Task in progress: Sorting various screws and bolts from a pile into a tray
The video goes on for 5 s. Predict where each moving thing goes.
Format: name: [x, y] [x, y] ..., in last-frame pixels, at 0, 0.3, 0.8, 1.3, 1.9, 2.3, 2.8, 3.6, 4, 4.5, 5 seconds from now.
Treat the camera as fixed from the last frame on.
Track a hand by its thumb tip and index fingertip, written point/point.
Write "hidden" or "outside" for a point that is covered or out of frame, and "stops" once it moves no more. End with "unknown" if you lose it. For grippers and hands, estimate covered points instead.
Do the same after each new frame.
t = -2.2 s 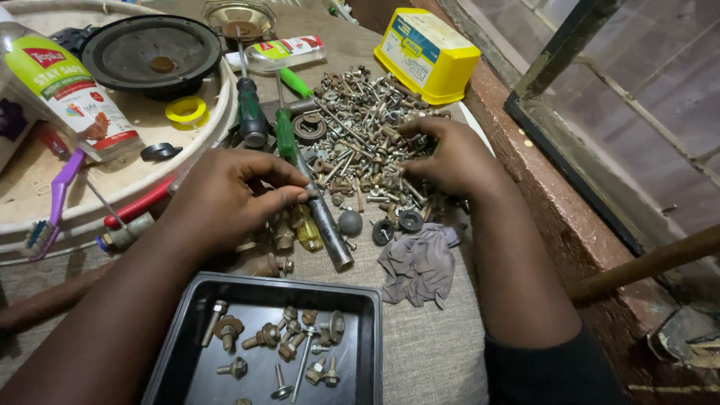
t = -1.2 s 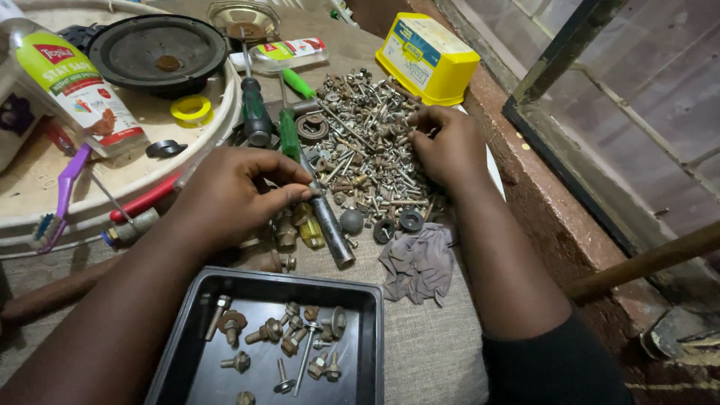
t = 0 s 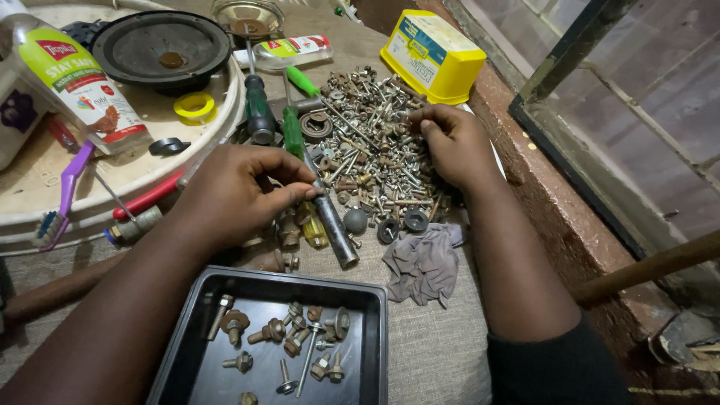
short silver screw: hidden hidden hidden hidden hidden hidden hidden [430, 147] [432, 131] [421, 120] [413, 119]
right hand: [424, 124]/[410, 116] [419, 135]/[410, 123] [415, 142]/[401, 120] [394, 164]/[399, 132] [398, 140]/[403, 116] [417, 120]/[419, 102] [414, 108]/[414, 105] [415, 157]/[420, 137] [423, 140]/[425, 126] [427, 117]/[411, 113] [421, 120]/[411, 109]

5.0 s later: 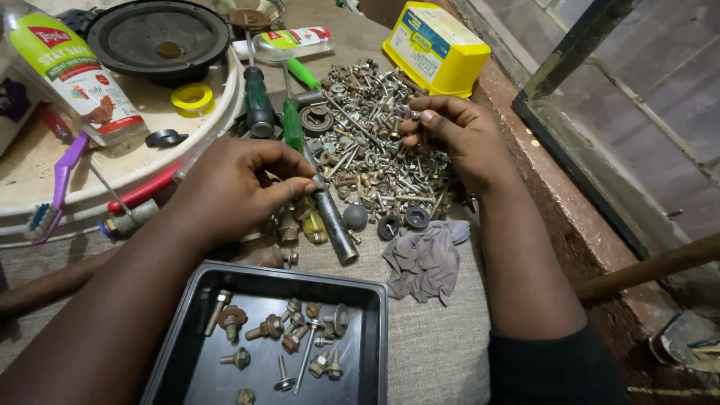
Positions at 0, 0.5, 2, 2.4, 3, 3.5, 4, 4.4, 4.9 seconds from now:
small metal nut: [318, 181] [318, 180] [320, 182] [323, 175] [315, 148] [307, 138] [299, 133] [301, 136] hidden
short silver screw: [414, 115] [415, 113] [409, 121] [371, 142] [314, 143] [313, 130] [300, 133] [305, 133] [304, 141]
left hand: [308, 184]/[313, 172] [308, 185]/[314, 173] [311, 184]/[319, 171] [314, 184]/[323, 166] [310, 153]/[317, 132] [304, 143]/[303, 120] [294, 134]/[304, 115] [295, 141]/[298, 125] [300, 149]/[303, 135]
right hand: [422, 116]/[413, 104] [423, 116]/[418, 106] [414, 129]/[410, 110] [375, 157]/[368, 131] [316, 152]/[311, 133] [321, 144]/[318, 116] [301, 146]/[300, 127] [310, 131]/[302, 124] [309, 129]/[310, 131]

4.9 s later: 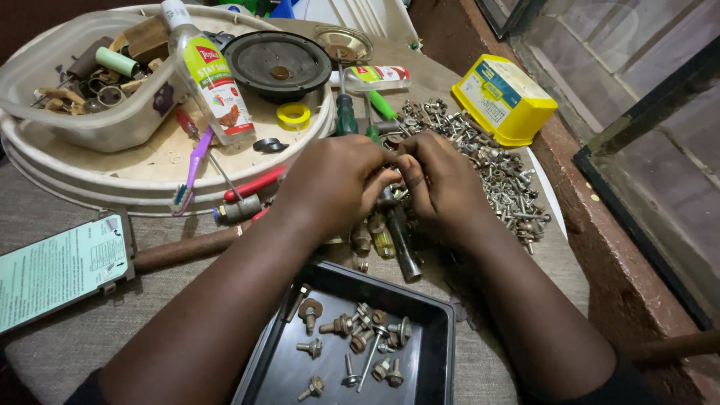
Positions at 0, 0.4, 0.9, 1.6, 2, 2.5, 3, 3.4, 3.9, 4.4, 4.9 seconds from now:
short silver screw: [395, 164] [398, 162] [398, 168] [482, 132] hidden hidden hidden hidden hidden hidden hidden
dark grey ball knob: [423, 238] [423, 238] [423, 238] [423, 238] [423, 238] [423, 238] [442, 217] hidden hidden hidden hidden
silver bolt: hidden hidden hidden hidden hidden hidden hidden hidden [420, 231] [411, 202] [409, 181]
left hand: [392, 171]/[393, 160] [396, 176]/[393, 168] [391, 173]/[381, 176] [401, 195]/[398, 185] [393, 197]/[394, 190] [391, 196]/[391, 188] [389, 199]/[390, 191] [391, 199]/[391, 192] [391, 201]/[390, 194] [407, 204]/[418, 194] [369, 149]/[380, 135]
right hand: [403, 155]/[400, 157] [408, 157]/[404, 189] [403, 169]/[397, 164] [480, 135]/[485, 132] [457, 168]/[454, 150] [442, 191]/[428, 195] [444, 236]/[435, 212] [440, 219]/[432, 212] [426, 234]/[429, 231] [412, 209]/[407, 199] [437, 171]/[429, 182]

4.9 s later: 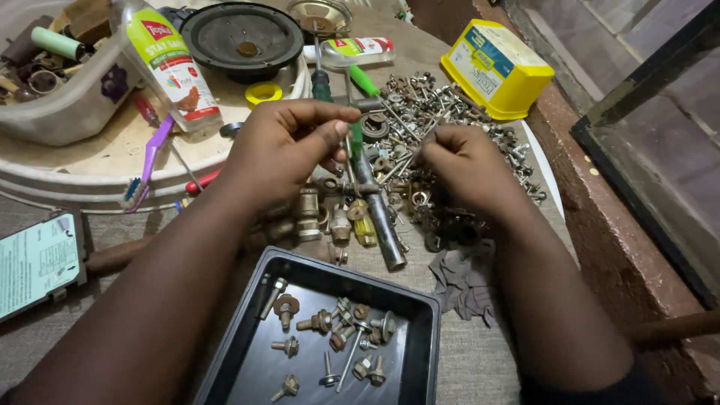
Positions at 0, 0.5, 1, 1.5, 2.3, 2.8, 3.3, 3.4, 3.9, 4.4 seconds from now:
small metal nut: [378, 163] [373, 143] [379, 148] [380, 146] [381, 146] [380, 138] [390, 152] [386, 150] [382, 142] [382, 145]
silver bolt: [388, 164] [387, 144] [388, 146] [390, 145] [390, 142] [391, 136] [400, 151] [395, 146] [392, 139] [394, 140]
left hand: [341, 131]/[354, 115] [369, 150]/[368, 132] [380, 153]/[378, 136] [380, 153]/[378, 136] [381, 154]/[380, 137] [379, 142]/[380, 130] [390, 160]/[390, 144] [385, 157]/[385, 141] stops
right hand: [421, 151]/[413, 164] [404, 149]/[400, 132] [402, 149]/[403, 131] [404, 148]/[406, 130] [401, 148]/[399, 129] [402, 142]/[406, 121] [418, 124]/[404, 160] [411, 127]/[398, 161] [405, 138]/[389, 124] [417, 133]/[403, 125]

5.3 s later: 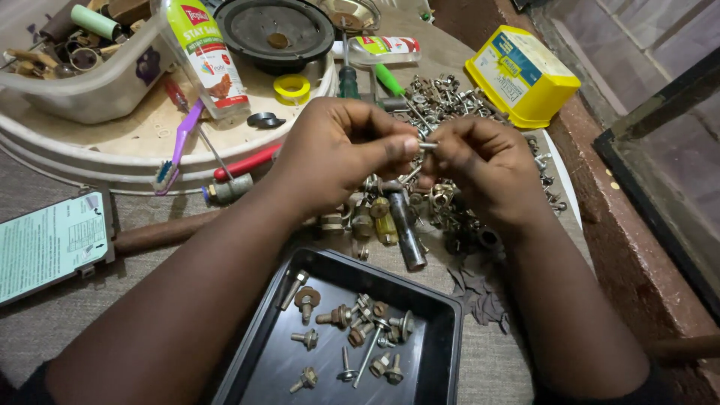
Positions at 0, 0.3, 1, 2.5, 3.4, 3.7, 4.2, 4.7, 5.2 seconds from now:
silver bolt: [428, 146] [409, 177] [373, 239] stops
hex bolt with rusty washer: [379, 207] hidden hidden [416, 166] [412, 176] [421, 176] [421, 140] [412, 149] [413, 157]
left hand: [413, 145]/[412, 137] [402, 206]/[395, 196] [368, 151]/[384, 148] [411, 183]/[414, 155] [410, 189]/[414, 165] [420, 190]/[422, 161] [406, 159]/[406, 139] [396, 143]/[392, 167] [406, 144]/[385, 176]
right hand: [437, 146]/[432, 149] [425, 162]/[420, 157] [397, 167]/[392, 156] [430, 161]/[429, 141] [425, 163]/[416, 168] [438, 154]/[428, 192] [443, 142]/[428, 143] [426, 151]/[415, 153] [429, 153]/[412, 175]

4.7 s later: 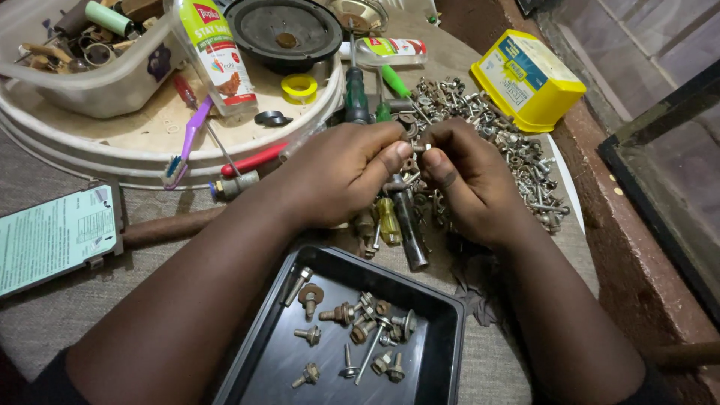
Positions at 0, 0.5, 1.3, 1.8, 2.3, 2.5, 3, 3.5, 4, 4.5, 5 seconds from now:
hex bolt with rusty washer: [419, 147] [419, 155] [421, 156] [413, 157] [418, 153] [418, 156] [438, 158] hidden hidden hidden hidden
left hand: [403, 142]/[398, 166] [413, 143]/[391, 174] [411, 160]/[382, 174] [402, 162]/[381, 178] [398, 144]/[376, 169] [403, 148]/[377, 180] [388, 145]/[373, 173] [403, 174]/[385, 183] [399, 179]/[392, 181] [398, 173]/[395, 175] [376, 168]/[372, 165]
right hand: [432, 151]/[421, 153] [435, 153]/[417, 175] [430, 152]/[428, 184] [425, 157]/[417, 166] [419, 163]/[420, 145] [429, 167]/[430, 119] [424, 161]/[444, 153] [441, 197]/[433, 189] [445, 177]/[438, 169] [440, 206]/[436, 194] [427, 205]/[415, 189]

